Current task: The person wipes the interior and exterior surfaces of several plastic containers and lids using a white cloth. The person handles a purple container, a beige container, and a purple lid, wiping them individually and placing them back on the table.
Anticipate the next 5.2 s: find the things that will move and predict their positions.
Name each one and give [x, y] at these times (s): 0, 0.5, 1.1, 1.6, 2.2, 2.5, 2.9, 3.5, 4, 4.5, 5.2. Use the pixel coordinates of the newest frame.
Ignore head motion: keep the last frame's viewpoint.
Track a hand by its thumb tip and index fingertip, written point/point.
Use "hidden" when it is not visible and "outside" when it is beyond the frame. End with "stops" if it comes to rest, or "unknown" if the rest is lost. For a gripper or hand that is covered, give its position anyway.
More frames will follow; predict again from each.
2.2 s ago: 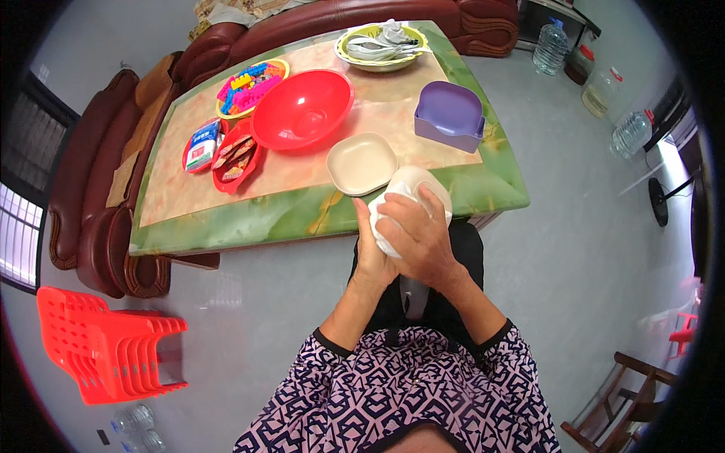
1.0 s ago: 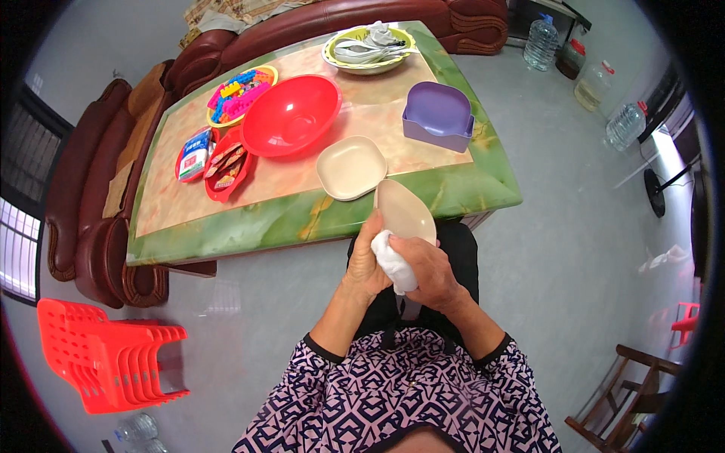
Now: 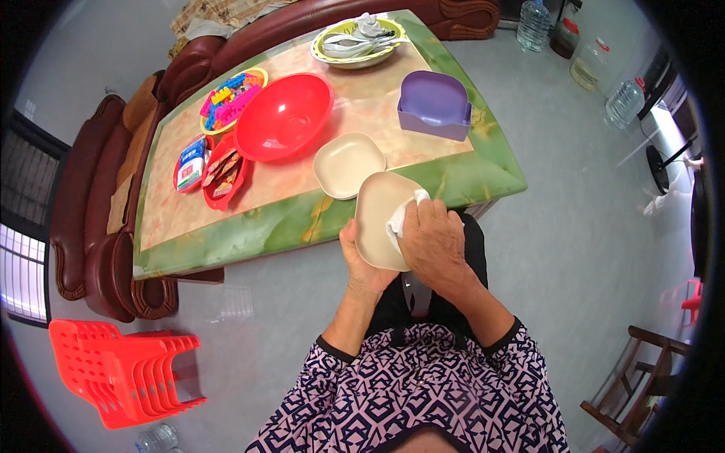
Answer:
white cloth: [400, 220] [378, 233] [394, 278] [417, 247] [448, 209] [461, 174] [450, 180] [452, 179] [449, 163] [424, 151] [425, 177]
beige square plastic dish: [392, 221] [394, 220] [381, 217] [381, 207] [418, 166] [399, 158] [395, 157] [445, 82] [434, 102] stops
left hand: [346, 218]/[389, 192] [341, 221]/[381, 197] [333, 216]/[373, 191] [336, 210]/[375, 178] [381, 170]/[384, 163] [378, 172]/[370, 162] [377, 171]/[365, 161] [436, 196]/[432, 178] [447, 192]/[447, 175] [410, 192]/[387, 169] [308, 177]/[303, 177]
right hand: [408, 233]/[414, 220] [389, 247]/[381, 220] [401, 283]/[393, 271] [416, 260]/[411, 239] [448, 214]/[445, 200] [458, 180]/[460, 157] [452, 185]/[460, 142] [479, 86]/[479, 78] [459, 104]/[462, 92] [431, 172]/[430, 144] [428, 195]/[429, 179]

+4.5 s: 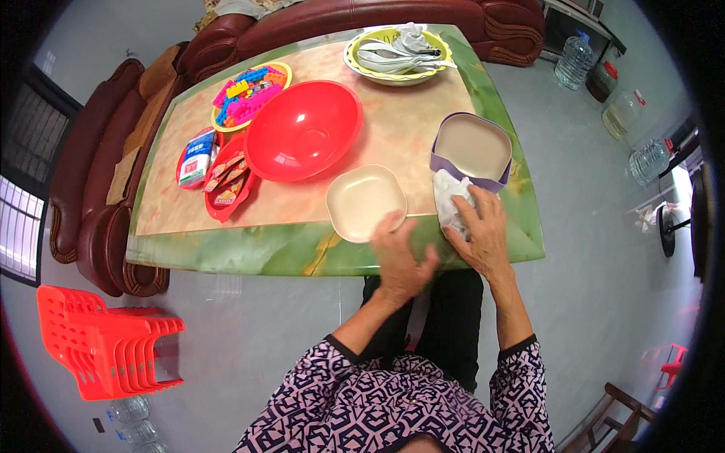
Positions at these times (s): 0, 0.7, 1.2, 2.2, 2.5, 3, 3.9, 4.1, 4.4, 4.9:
white cloth: [451, 200] [445, 227] [446, 223] [483, 207] [453, 237] [428, 220] [424, 253] [432, 206] [483, 214] [433, 212]
beige square plastic dish: [366, 203] [351, 204] [382, 228] [448, 235] [450, 236] [456, 237] [453, 243] [453, 248] [449, 244] [457, 242]
left hand: [427, 243]/[408, 216] [320, 203]/[313, 201] [343, 228]/[331, 214] [422, 230]/[428, 218] [415, 228]/[421, 215] [416, 220]/[423, 223] [407, 210]/[425, 220] [417, 214]/[424, 215] stops
right hand: [453, 224]/[459, 196] [444, 245]/[450, 231] [445, 236]/[456, 216] [464, 226]/[469, 218] [448, 256]/[451, 248] [435, 257]/[423, 234] [430, 263]/[419, 251] [431, 234]/[429, 223] [460, 230]/[463, 229] [435, 247]/[430, 223]

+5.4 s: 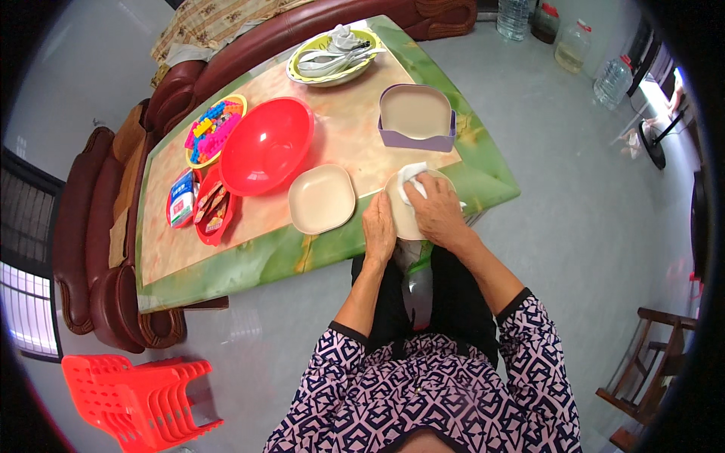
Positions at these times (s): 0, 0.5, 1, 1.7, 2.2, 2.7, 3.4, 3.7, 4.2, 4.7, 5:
white cloth: [411, 180] [426, 216] [434, 187] [403, 194] [418, 248] [455, 219] [439, 223] [406, 213] [382, 214] [353, 213] [363, 191]
beige square plastic dish: [417, 204] [418, 203] [410, 212] [421, 219] [404, 213] [413, 213] [427, 241] [398, 235] [391, 236] [350, 229] [347, 229]
left hand: [383, 192]/[393, 206] [388, 193]/[396, 194] [389, 212]/[397, 197] [387, 225]/[396, 207] [390, 222]/[380, 206] [413, 226]/[397, 204] [446, 261]/[443, 238] [419, 250]/[417, 232] [412, 248]/[406, 226] [377, 247]/[366, 222] [369, 256]/[365, 233]
right hand: [419, 206]/[408, 189] [431, 245]/[427, 231] [429, 221]/[429, 200] [405, 219]/[407, 204] [427, 267]/[431, 264] [460, 240]/[459, 220] [438, 199]/[438, 193] [410, 222]/[414, 206] [393, 221]/[388, 208] [363, 221]/[356, 200] [365, 189]/[362, 171]

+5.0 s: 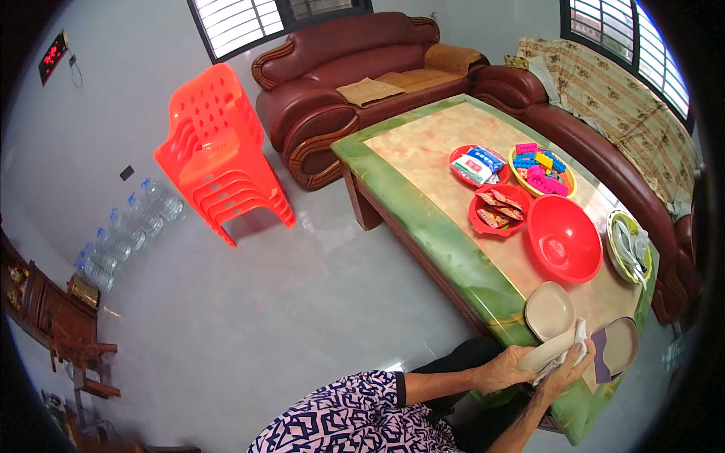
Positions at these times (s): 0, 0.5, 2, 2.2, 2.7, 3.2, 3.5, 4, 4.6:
white cloth: [572, 345] [556, 346] [556, 341] [582, 329] [551, 339] [578, 340] [540, 345] [567, 386] [519, 384]
beige square plastic dish: [548, 350] [535, 361] [550, 319] [547, 335] [558, 337] [549, 335] [550, 336] [547, 353] [544, 362]
left hand: [535, 377]/[547, 363] [540, 379]/[547, 372] [542, 343]/[549, 332] [542, 344]/[551, 332] [524, 314]/[543, 321] [538, 322]/[553, 323] [523, 318]/[541, 323] [529, 315]/[548, 323] [545, 340]/[556, 330]
right hand: [576, 347]/[584, 337] [557, 347]/[562, 339] [537, 362]/[555, 344] [562, 350]/[582, 331] [525, 351]/[536, 332] [552, 354]/[577, 339] [520, 359]/[534, 341] [573, 372]/[579, 355] [504, 388]/[518, 376]

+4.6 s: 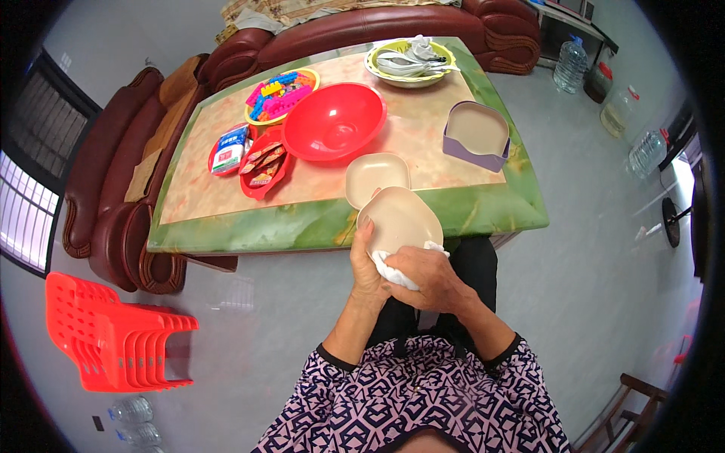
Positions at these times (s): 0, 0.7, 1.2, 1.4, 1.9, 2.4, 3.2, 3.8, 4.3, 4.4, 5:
white cloth: [395, 270] [404, 225] [405, 208] [395, 244] [370, 252] [401, 235] [481, 194] [445, 172] [445, 190] [445, 190] [435, 178]
beige square plastic dish: [400, 229] [393, 237] [392, 238] [393, 221] [382, 218] [383, 228] [406, 230] [403, 204] [485, 123] [477, 131] [479, 129]
left hand: [369, 219]/[384, 195] [359, 216]/[382, 193] [371, 224]/[380, 195] [371, 220]/[375, 190] [356, 223]/[373, 208] [364, 228]/[367, 196] [382, 221]/[385, 208] [377, 199]/[372, 186] [452, 219]/[455, 199] [453, 226]/[457, 205] [399, 210]/[386, 187]
right hand: [393, 282]/[390, 263] [414, 260]/[399, 229] [407, 233]/[405, 213] [405, 262]/[399, 246] [391, 264]/[365, 248] [406, 256]/[397, 237] [477, 201]/[475, 174] [458, 192]/[459, 174] [514, 130]/[512, 112] [505, 133]/[504, 116] [439, 203]/[441, 175]

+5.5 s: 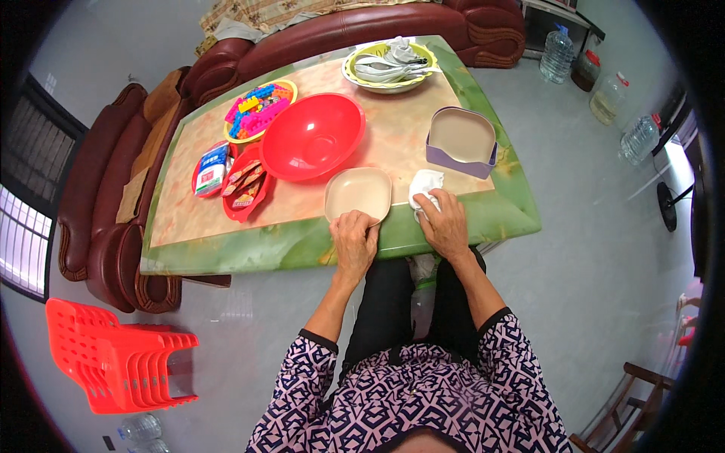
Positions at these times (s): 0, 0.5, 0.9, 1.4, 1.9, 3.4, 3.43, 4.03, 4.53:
white cloth: [425, 188] [444, 188] [441, 191] [438, 191] [430, 193] [422, 236] [409, 241] [441, 202] [463, 224]
beige square plastic dish: [358, 196] [372, 190] [441, 247] [423, 245] [413, 237] [414, 232] [419, 234] [429, 253] [420, 238]
left hand: [376, 225]/[374, 222] [379, 216]/[376, 215] [432, 258]/[428, 257] [432, 259]/[422, 223] [418, 263]/[407, 220] [372, 239]/[401, 219] [367, 246]/[400, 224] [423, 263]/[419, 227] [409, 244]/[390, 219]
right hand: [423, 215]/[419, 197] [446, 205]/[451, 185] [446, 214]/[443, 190] [441, 220]/[445, 200] [429, 220]/[440, 200] [421, 255]/[425, 239] [409, 267]/[408, 253] [447, 215]/[450, 197] [454, 233]/[472, 214]

